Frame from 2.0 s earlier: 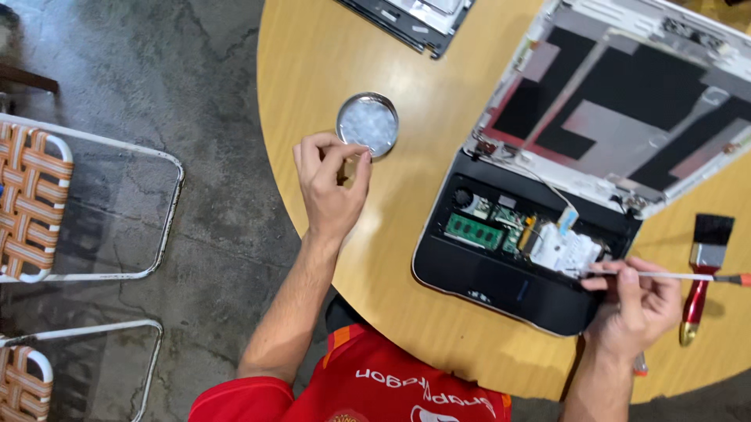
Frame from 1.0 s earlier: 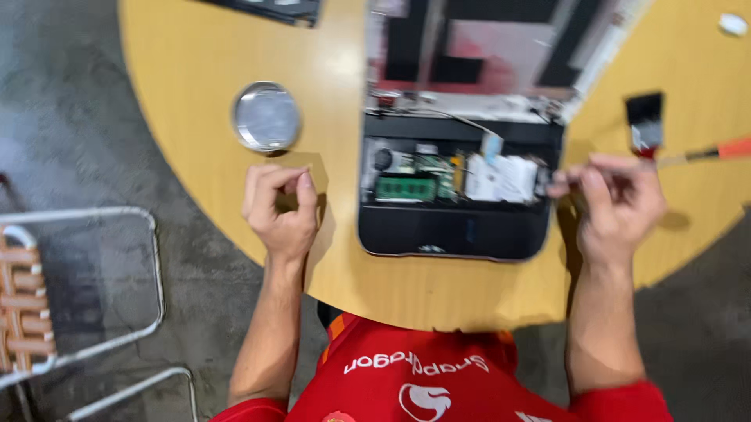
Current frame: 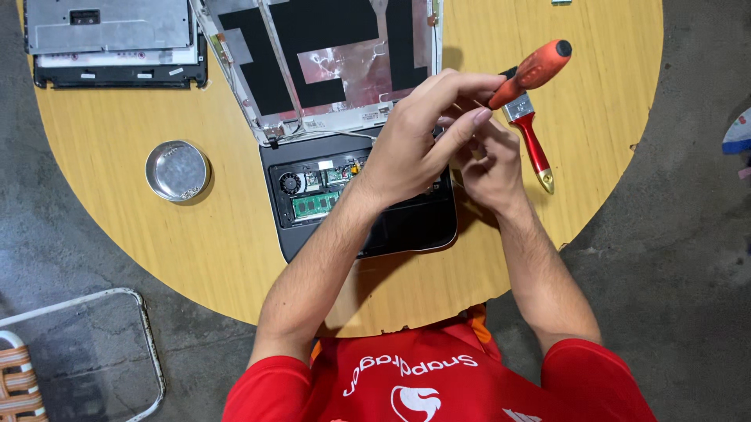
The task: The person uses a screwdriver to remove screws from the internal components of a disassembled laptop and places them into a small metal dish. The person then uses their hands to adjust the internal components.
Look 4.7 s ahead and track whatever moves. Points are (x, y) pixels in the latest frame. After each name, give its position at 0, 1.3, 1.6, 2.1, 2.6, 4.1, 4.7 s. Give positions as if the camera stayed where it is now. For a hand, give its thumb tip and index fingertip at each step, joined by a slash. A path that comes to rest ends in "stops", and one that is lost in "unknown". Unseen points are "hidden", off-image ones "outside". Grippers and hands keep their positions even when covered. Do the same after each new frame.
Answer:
long screwdriver with orange handle: (507, 91) (481, 136) (463, 136) (472, 124) (475, 129) (470, 146) (466, 141)
left hand: (484, 113)/(503, 85) (468, 147)/(472, 138) (452, 149)/(455, 149) (446, 142)/(454, 143) (459, 149)/(464, 143) (462, 158)/(456, 145) (463, 154)/(452, 146)
right hand: (455, 132)/(446, 115) (438, 140)/(442, 141) (440, 144)/(448, 144) (454, 152)/(441, 155) (448, 149)/(440, 149) (446, 149)/(451, 157) (436, 144)/(438, 150)

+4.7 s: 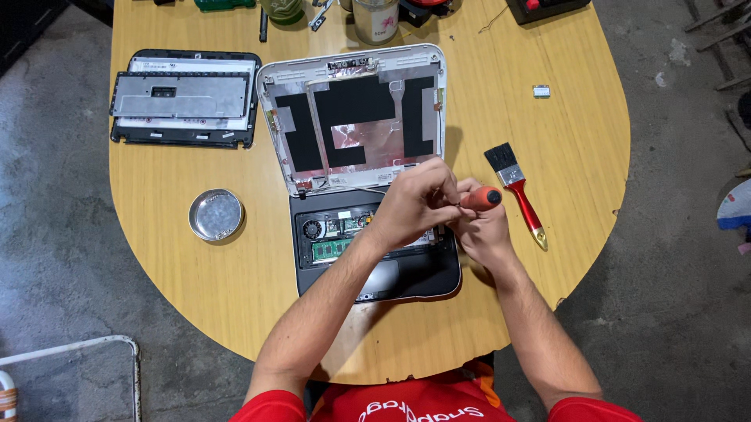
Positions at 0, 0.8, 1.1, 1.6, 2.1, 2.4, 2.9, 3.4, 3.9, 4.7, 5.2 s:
long screwdriver with orange handle: (468, 202) (548, 164) (518, 182) (468, 196) (393, 204) (369, 214) (373, 211) (450, 191) (483, 198) (417, 223) (415, 228)
tiny metal screw: hidden (438, 212) (413, 234) (358, 251) hidden hidden hidden hidden hidden hidden hidden
left hand: (465, 211)/(456, 204) (419, 232)/(411, 213) (408, 247)/(397, 231) (351, 253)/(347, 249) (266, 262)/(260, 262) (197, 243)/(194, 242) (201, 239)/(195, 239) (211, 249)/(214, 252) (307, 265)/(295, 253) (299, 259)/(291, 247) (297, 261)/(290, 248)
right hand: (443, 204)/(444, 210) (479, 189)/(489, 188) (459, 204)/(468, 204) (404, 221)/(417, 220) (339, 244)/(350, 237) (322, 257)/(330, 251) (324, 252)/(333, 247) (396, 220)/(401, 215) (437, 229)/(440, 226) (371, 240)/(372, 236) (373, 245)/(373, 239)

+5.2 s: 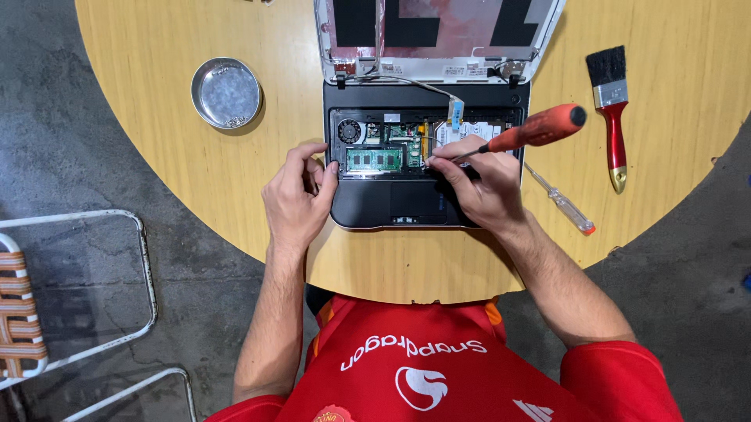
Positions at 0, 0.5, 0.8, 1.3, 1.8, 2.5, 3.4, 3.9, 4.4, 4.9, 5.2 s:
long screwdriver with orange handle: (493, 145) (465, 151) (469, 158) (460, 138) (449, 160) (457, 164) (458, 143) (578, 95) (568, 105) (566, 108) (551, 118)
left hand: (331, 165)/(324, 148) (451, 185)/(466, 131) (463, 184)/(490, 138) (463, 169)/(463, 153) (459, 182)/(443, 178) (461, 179)/(452, 178) (460, 178)/(448, 160) (427, 186)/(419, 173) (428, 176)/(425, 170) (416, 176)/(415, 174) (378, 176)/(376, 173)
right hand: (433, 159)/(434, 152) (430, 168)/(420, 164) (438, 168)/(434, 173) (435, 164)/(433, 170) (422, 178)/(443, 179) (423, 179)/(443, 187) (444, 162)/(443, 174) (491, 131)/(501, 126) (486, 139)/(494, 132) (482, 140)/(491, 135) (469, 151)/(480, 144)

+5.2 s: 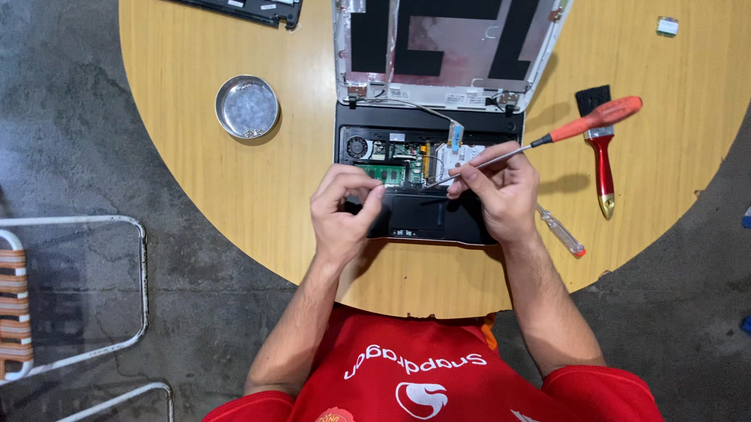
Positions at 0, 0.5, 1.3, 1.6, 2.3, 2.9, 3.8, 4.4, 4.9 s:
long screwdriver with orange handle: (541, 141) (541, 140) (537, 142) (536, 142) (552, 142) (516, 94) (478, 89) (462, 94) (467, 98)
left hand: (381, 185)/(380, 181) (248, 156)/(248, 155) (226, 124)/(228, 124) (214, 126)/(218, 123) (232, 135)/(233, 127) (378, 144)/(383, 133) (474, 95)/(504, 63) (490, 118)/(477, 91) (472, 131)/(462, 125)
right hand: (466, 167)/(476, 162) (466, 167)/(478, 164) (465, 170)/(480, 168) (466, 171)/(480, 168) (475, 160)/(491, 159) (455, 110)/(451, 122) (434, 130)/(441, 123) (439, 134)/(446, 125) (443, 133)/(439, 127)

